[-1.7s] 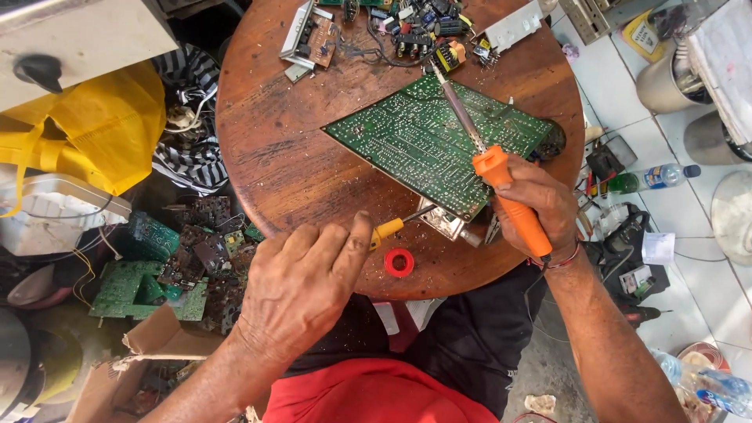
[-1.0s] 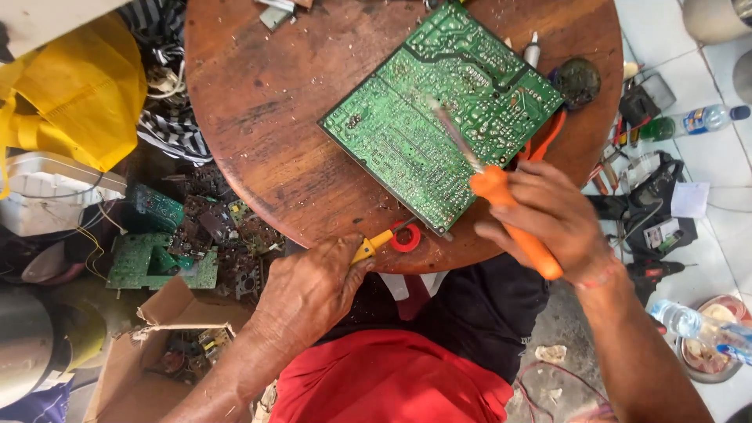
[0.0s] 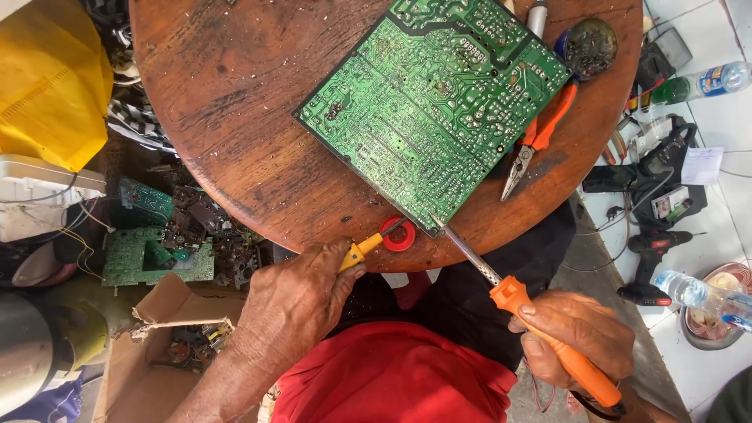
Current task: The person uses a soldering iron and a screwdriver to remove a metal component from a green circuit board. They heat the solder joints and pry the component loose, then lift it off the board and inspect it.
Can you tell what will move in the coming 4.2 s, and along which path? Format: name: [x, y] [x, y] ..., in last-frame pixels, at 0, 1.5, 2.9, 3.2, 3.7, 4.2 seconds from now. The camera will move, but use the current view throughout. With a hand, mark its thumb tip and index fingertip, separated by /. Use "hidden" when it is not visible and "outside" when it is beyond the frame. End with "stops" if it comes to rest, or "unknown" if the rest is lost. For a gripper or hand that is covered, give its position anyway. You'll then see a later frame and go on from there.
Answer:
orange soldering iron: [511, 296] [495, 293] [498, 281] [490, 283] [490, 292] [493, 289]
left hand: [359, 271]/[348, 243] [359, 271]/[348, 240] [360, 273]/[341, 255] [360, 271]/[340, 259] [360, 272]/[344, 249] [359, 272]/[343, 250]
right hand: [529, 336]/[525, 314] [511, 331]/[509, 306] [518, 321]/[516, 299] [510, 320]/[508, 297] [507, 330]/[507, 310] [513, 326]/[510, 303]

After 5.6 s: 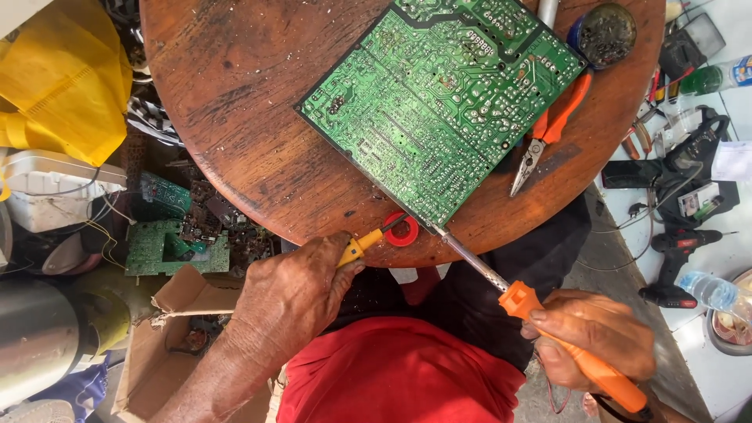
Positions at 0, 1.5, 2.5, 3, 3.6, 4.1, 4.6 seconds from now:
orange soldering iron: [519, 301] [526, 284] [513, 298] [508, 298] [507, 300] [507, 298] [497, 298]
left hand: [357, 267]/[346, 243] [357, 268]/[338, 256] [356, 267]/[345, 245] [356, 268]/[340, 248] [358, 268]/[343, 244] [364, 270]/[339, 256] [358, 268]/[333, 264]
right hand: [541, 343]/[535, 318] [569, 319]/[553, 291] [540, 339]/[530, 313] [530, 338]/[525, 313] [526, 342]/[521, 317] [523, 340]/[520, 315] [513, 339]/[513, 313]

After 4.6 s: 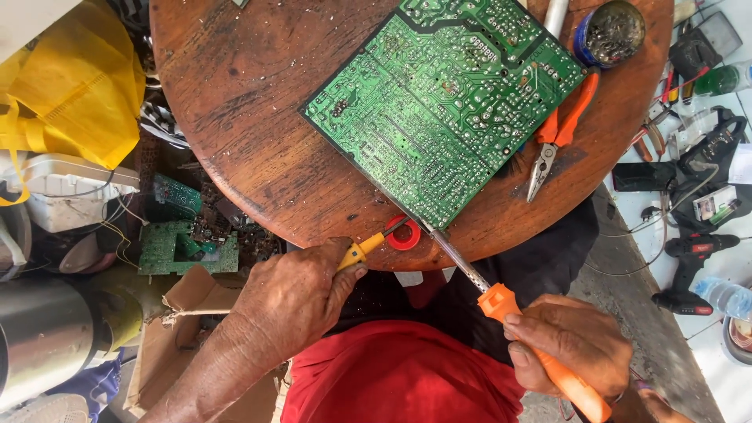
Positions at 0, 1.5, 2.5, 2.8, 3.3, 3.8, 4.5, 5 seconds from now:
green circuit board: [444, 99] [444, 99] [444, 99] [444, 99] [434, 87] [423, 95] stops
orange soldering iron: [498, 303] [476, 293] [511, 308] [477, 220] [457, 185] [436, 188] stops
yellow screwdriver: [369, 244] [369, 243] [363, 243] [364, 240] [351, 233] [343, 236] [349, 232] [349, 232]
left hand: [361, 271]/[337, 267] [360, 269]/[336, 268] [356, 266]/[334, 268] [349, 260]/[340, 265] [331, 271]/[320, 264] [332, 261]/[326, 232] [339, 260]/[339, 254] [341, 263]/[333, 238]
right hand: [514, 345]/[515, 320] [482, 333]/[485, 310] [527, 354]/[526, 329] [449, 258]/[464, 245] [438, 217]/[444, 207] [423, 216]/[422, 209] [430, 202]/[425, 201] [433, 209]/[428, 207]

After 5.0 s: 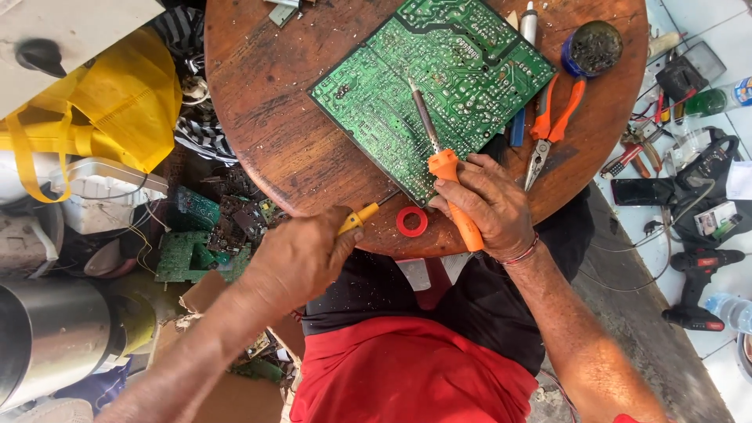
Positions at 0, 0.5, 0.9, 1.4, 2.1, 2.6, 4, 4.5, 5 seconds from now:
orange soldering iron: [444, 166] [447, 163] [460, 169] [481, 244] [485, 244] [487, 242] [501, 223] [500, 223] [511, 238]
left hand: [357, 239]/[349, 221] [370, 245]/[359, 230] [356, 225]/[353, 242] [358, 225]/[371, 211] [360, 224]/[371, 214] [358, 225]/[369, 207] [364, 241]/[350, 221] [375, 240]/[362, 215] [375, 240]/[359, 218]
right hand: [440, 189]/[435, 184] [437, 192]/[439, 181] [446, 210]/[454, 189] [494, 275]/[492, 256] [499, 269]/[494, 257] [505, 273]/[500, 250] [532, 238]/[517, 221] [532, 241]/[515, 223] [539, 265]/[533, 247]

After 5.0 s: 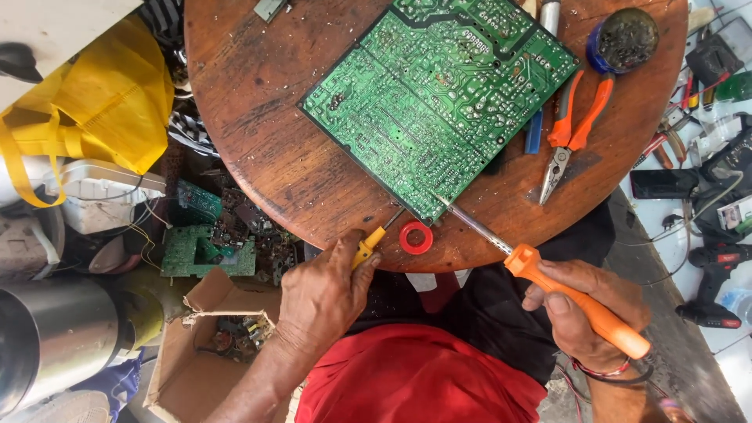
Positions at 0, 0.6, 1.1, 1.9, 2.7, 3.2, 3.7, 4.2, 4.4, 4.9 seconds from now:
green circuit board: [438, 94] [444, 94] [454, 101] [449, 76] [456, 41] [438, 28] [458, 40] [450, 81] [446, 81] [439, 92]
orange soldering iron: [524, 261] [515, 259] [522, 257] [434, 123] [436, 39] outside [576, 10] [543, 98] [528, 113] [504, 137]
yellow screwdriver: [372, 240] [380, 239] [377, 242] [319, 225] [341, 119] [361, 109] [334, 226] [351, 246] [350, 253] [351, 260]
left hand: [375, 258]/[359, 234] [378, 255]/[366, 281] [380, 262]/[365, 248] [363, 249]/[331, 224] [416, 165]/[377, 134] [458, 149]/[406, 128] [333, 273]/[326, 241] [346, 291]/[317, 282] [345, 291]/[325, 265] [351, 303]/[321, 277]
right hand: [554, 294]/[547, 271] [544, 293]/[536, 266] [546, 306]/[540, 272] [435, 170]/[432, 156] [432, 95]/[436, 72] [489, 69]/[536, 16] [554, 101]/[607, 43] [541, 178]/[564, 121] [528, 181]/[548, 137] [506, 198]/[519, 161]

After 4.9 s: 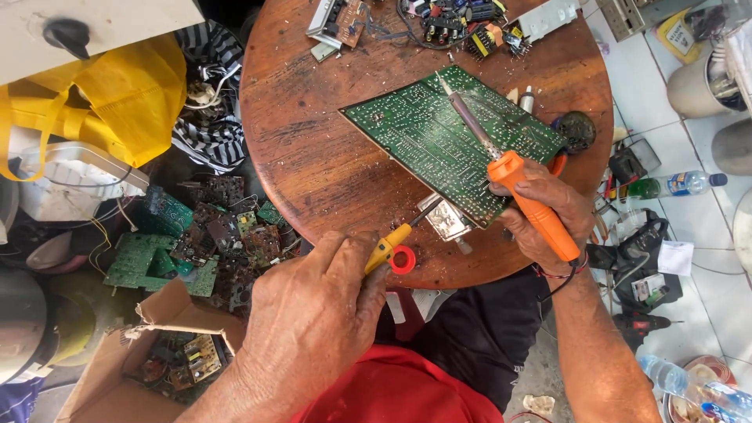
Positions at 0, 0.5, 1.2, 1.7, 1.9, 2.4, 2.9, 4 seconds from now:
green circuit board: [452, 139] [455, 141] [457, 143] [458, 129] [455, 129] [456, 139] [444, 154] [445, 146]
orange soldering iron: [508, 170] [504, 176] [515, 172] [527, 148] [523, 149] [506, 169] [448, 205] [473, 270]
yellow screwdriver: [396, 237] [402, 239] [403, 241] [417, 218] [416, 217] [408, 226] [362, 245] [358, 236]
left hand: [391, 272]/[368, 248] [396, 276]/[377, 246] [399, 277]/[378, 255] [399, 248]/[374, 247] [386, 244]/[373, 245] [376, 239]/[369, 252] [358, 266]/[343, 249] [356, 256]/[337, 233]
right hand: [504, 216]/[518, 188] [502, 218]/[517, 192] [514, 217]/[526, 188] [517, 197]/[540, 164] [517, 197]/[539, 167] [504, 212]/[522, 187] [443, 234]/[447, 217] [487, 303]/[485, 279]

